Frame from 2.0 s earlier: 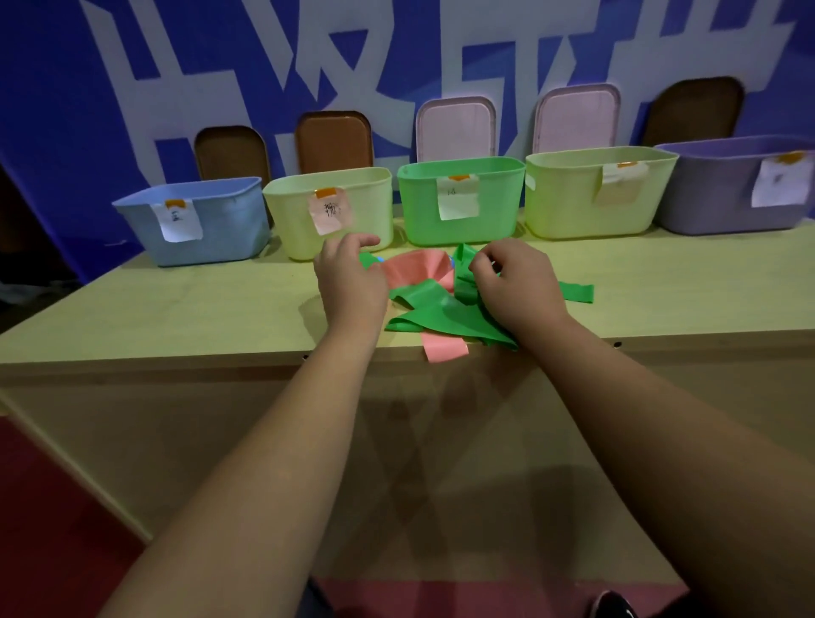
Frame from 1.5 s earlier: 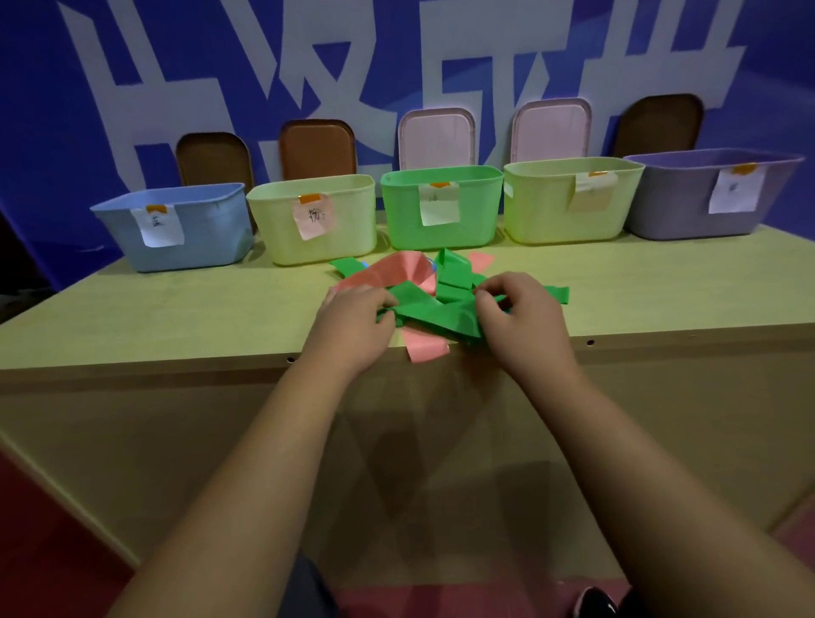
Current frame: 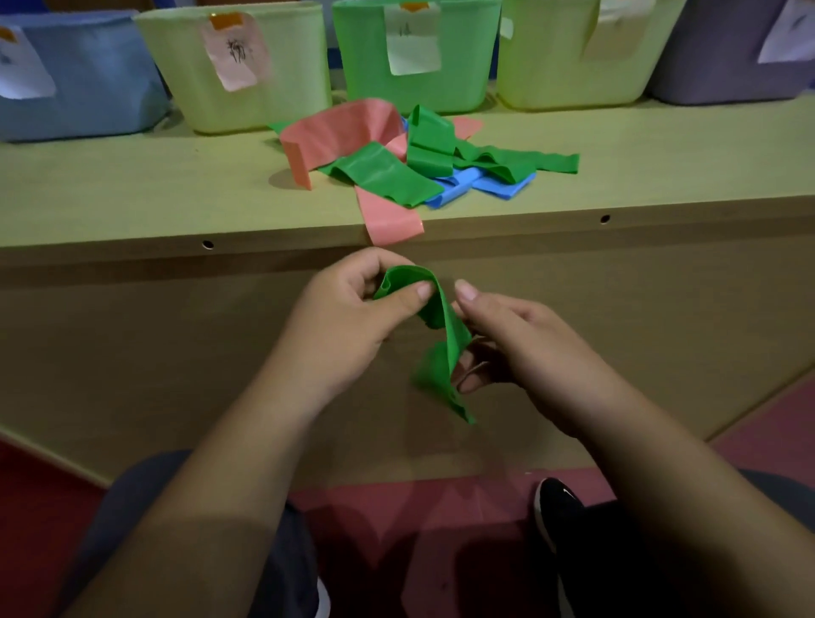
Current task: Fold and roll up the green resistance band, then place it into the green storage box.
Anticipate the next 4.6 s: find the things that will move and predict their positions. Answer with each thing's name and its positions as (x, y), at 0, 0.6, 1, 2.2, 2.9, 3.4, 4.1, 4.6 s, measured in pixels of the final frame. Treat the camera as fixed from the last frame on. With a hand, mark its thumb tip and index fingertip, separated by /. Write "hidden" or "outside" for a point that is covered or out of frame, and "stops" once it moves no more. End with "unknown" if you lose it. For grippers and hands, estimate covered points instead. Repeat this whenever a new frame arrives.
green resistance band: (446, 334) (438, 348) (430, 343) (450, 368) (461, 353) (449, 376) (460, 347) (449, 385)
left hand: (423, 292)/(420, 288) (429, 291)/(424, 279) (438, 323)/(419, 323) (444, 339)/(440, 339) (451, 326)/(464, 315) (450, 344)/(441, 344) (444, 327)/(441, 330) (435, 361)/(430, 365)
right hand: (458, 287)/(435, 324) (449, 332)/(438, 343) (468, 316)/(463, 307) (457, 325)/(458, 324) (463, 318)/(465, 317) (470, 340)/(472, 340) (477, 315)/(481, 317) (470, 361)/(469, 362)

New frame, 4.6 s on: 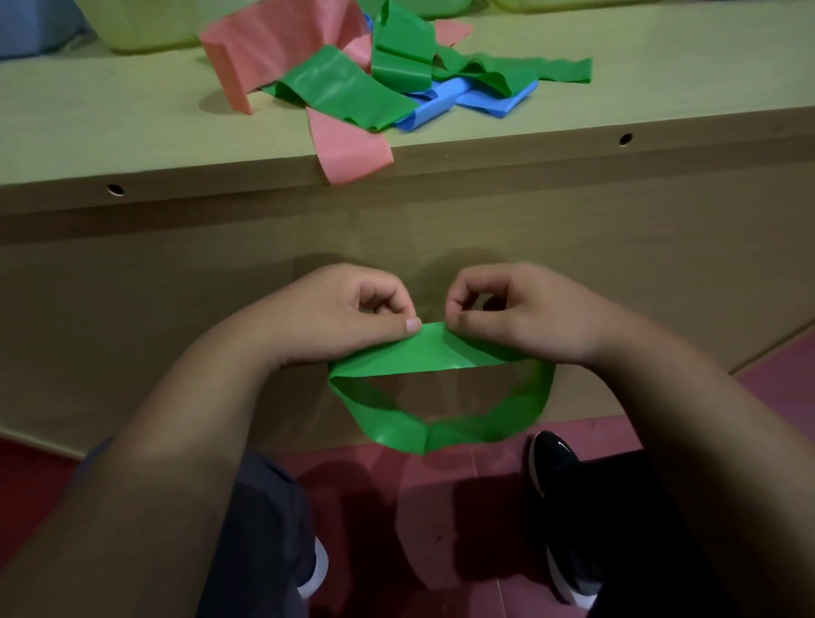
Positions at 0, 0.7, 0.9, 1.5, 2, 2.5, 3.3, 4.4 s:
green resistance band: (436, 350) (456, 346) (438, 344) (402, 354) (396, 343) (413, 342) (458, 270) (378, 246)
green resistance band: (341, 89) (341, 89) (341, 89) (341, 89) (341, 89) (341, 89) (396, 105) outside
pink resistance band: (280, 36) (280, 36) (280, 36) (280, 36) (280, 36) (280, 36) (280, 36) outside
left hand: (418, 325)/(412, 330) (424, 301)/(417, 293) (418, 300)/(418, 292) (401, 302)/(409, 299) (378, 285)/(385, 283) (377, 244)/(384, 235) (382, 106)/(402, 71) outside
right hand: (458, 323)/(458, 324) (436, 294)/(436, 296) (436, 295)/(439, 299) (420, 334)/(405, 306) (413, 317)/(403, 319) (409, 267)/(402, 277) (457, 163)/(462, 190) (372, 101)/(376, 132)

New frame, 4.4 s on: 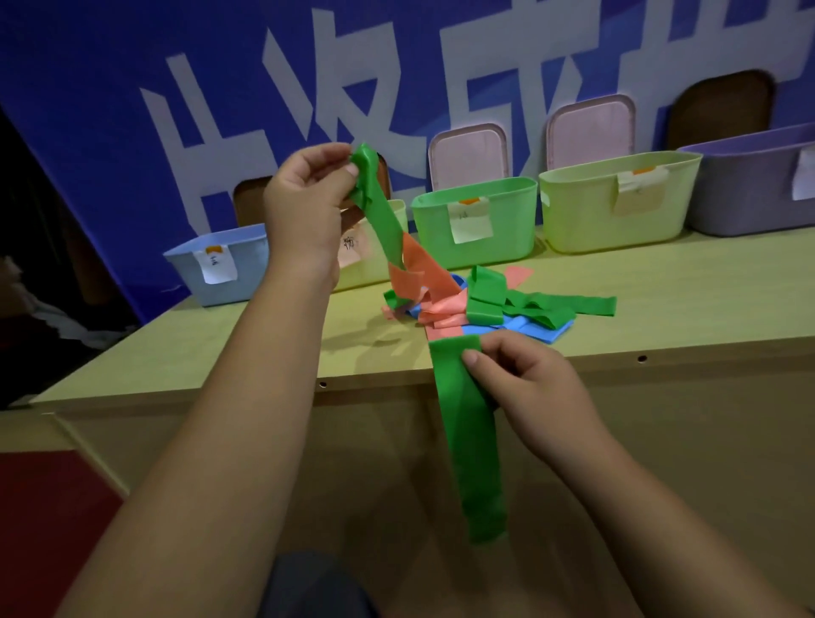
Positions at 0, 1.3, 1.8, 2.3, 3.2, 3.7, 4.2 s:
green resistance band: (470, 433) (347, 302) (467, 543) (485, 504) (504, 520) (517, 494) (513, 496)
green resistance band: (378, 210) (280, 199) (409, 496) (466, 493) (485, 525) (487, 504) (476, 505)
pink resistance band: (420, 274) (385, 343) stops
left hand: (353, 176)/(351, 159) (237, 120)/(238, 104) (379, 366)/(373, 352) (454, 458)/(460, 435) (493, 493)/(496, 480) (477, 481)/(469, 477) (468, 471)/(462, 469)
right hand: (467, 357)/(469, 374) (346, 198)/(340, 223) (413, 390)/(405, 404) (498, 473)/(501, 485) (505, 482)/(502, 490) (525, 471)/(533, 483) (518, 470)/(522, 482)

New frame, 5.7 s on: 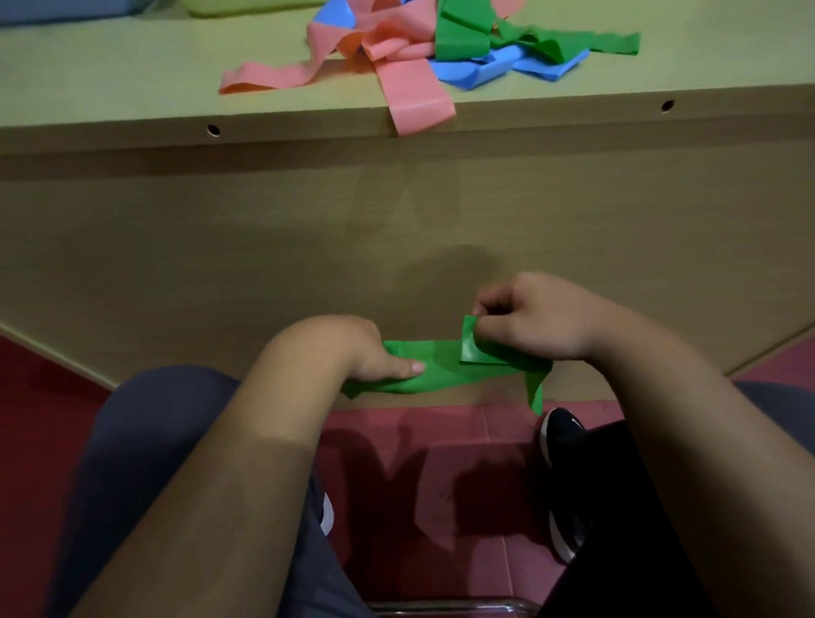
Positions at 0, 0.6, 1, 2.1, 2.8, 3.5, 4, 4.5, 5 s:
green resistance band: (503, 356) (491, 324) (464, 313) (428, 333) (437, 333) (439, 347) (413, 329) (430, 313) (438, 303)
green resistance band: (433, 363) (447, 378) (425, 333) (400, 346) (407, 347) (432, 347) (419, 332) (430, 313) (438, 303)
left hand: (428, 364)/(364, 364) (422, 295)/(406, 310) (420, 289)/(421, 290) (420, 285)/(421, 282) (421, 285)/(424, 282) (418, 309)/(429, 293) (416, 273)/(423, 260) (419, 269)/(419, 265) (415, 265)/(419, 251)
right hand: (479, 327)/(491, 339) (466, 292)/(469, 301) (459, 280)/(457, 291) (436, 304)/(434, 309) (436, 299)/(438, 311) (433, 303)/(441, 317) (433, 283)/(431, 284) (451, 264)/(451, 268) (458, 254)/(453, 259)

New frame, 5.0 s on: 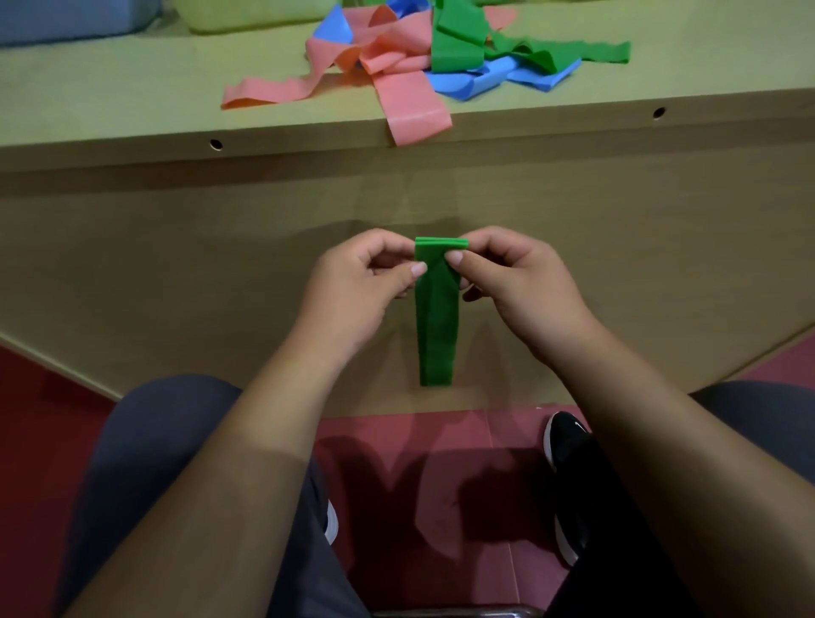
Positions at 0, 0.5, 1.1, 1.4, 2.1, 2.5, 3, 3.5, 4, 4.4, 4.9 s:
green resistance band: (438, 310) (432, 308) (485, 265) (540, 187) (578, 173) (579, 175) (547, 159) (458, 351) (408, 365) (400, 371) (409, 334)
green resistance band: (438, 310) (432, 308) (485, 265) (540, 187) (578, 173) (579, 175) (547, 159) (458, 351) (408, 365) (400, 371) (409, 334)
green resistance band: (457, 37) (457, 37) (457, 37) (457, 37) (464, 19) (459, 25) outside (429, 121) (391, 291) (374, 300) (378, 301)
left hand: (415, 272)/(418, 258) (420, 265)/(423, 259) (438, 201)/(446, 196) (476, 83)/(487, 87) (479, 15)/outside outside outside (359, 127)/(361, 115) (358, 302)/(359, 304) (344, 290)/(347, 290) (357, 285)/(369, 252)
right hand: (457, 260)/(452, 265) (458, 253)/(451, 258) (499, 189)/(503, 186) (575, 58)/(576, 66) (591, 70)/(601, 77) (592, 71)/(601, 80) (559, 54)/(560, 53) (462, 217)/(465, 197) (410, 337)/(408, 331) (407, 331)/(411, 331) (419, 297)/(428, 295)

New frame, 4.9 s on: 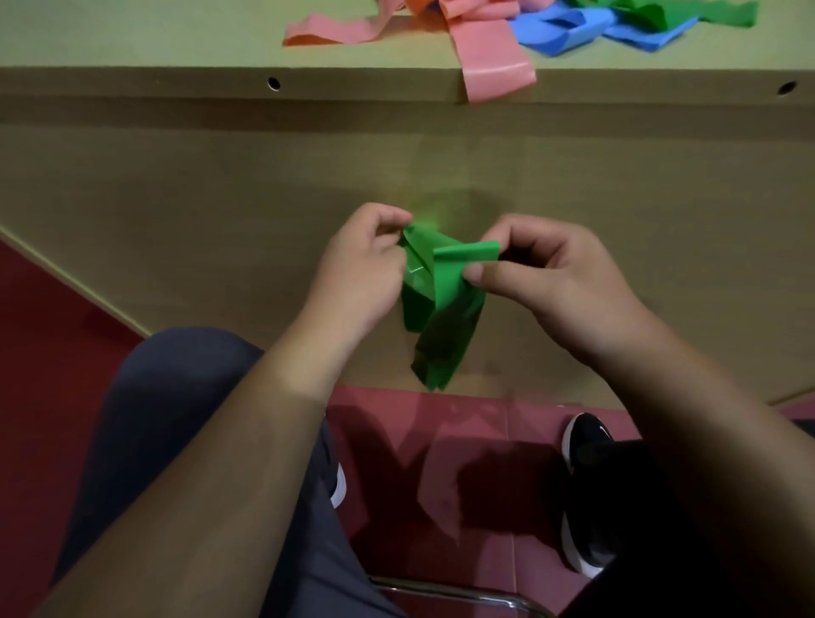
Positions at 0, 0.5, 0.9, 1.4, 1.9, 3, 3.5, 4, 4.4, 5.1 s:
green resistance band: (455, 312) (501, 318) (520, 321) (570, 332) (527, 322) (482, 348) (454, 344) (449, 337) (455, 345) (462, 347)
green resistance band: (455, 312) (497, 321) (516, 323) (567, 331) (523, 325) (482, 348) (454, 344) (449, 337) (455, 345) (462, 347)
green resistance band: (420, 274) (421, 275) (430, 265) (447, 300) (458, 327) (426, 341) (420, 351) (429, 358) (427, 353) (431, 359)
left hand: (401, 254)/(418, 221) (374, 233)/(377, 208) (404, 214)/(434, 227) (390, 285)/(400, 273) (418, 286)/(436, 276) (412, 286)/(416, 271) (423, 292)/(429, 279) (433, 294)/(441, 280) (433, 304)/(444, 287) (437, 304)/(448, 288)
right hand: (470, 274)/(482, 273) (477, 274)/(480, 273) (493, 275)/(481, 279) (525, 277)/(508, 276) (494, 283)/(471, 274) (482, 312)/(461, 299) (453, 313)/(448, 308) (447, 313)/(450, 314) (446, 313)/(448, 321) (450, 315)/(443, 324)

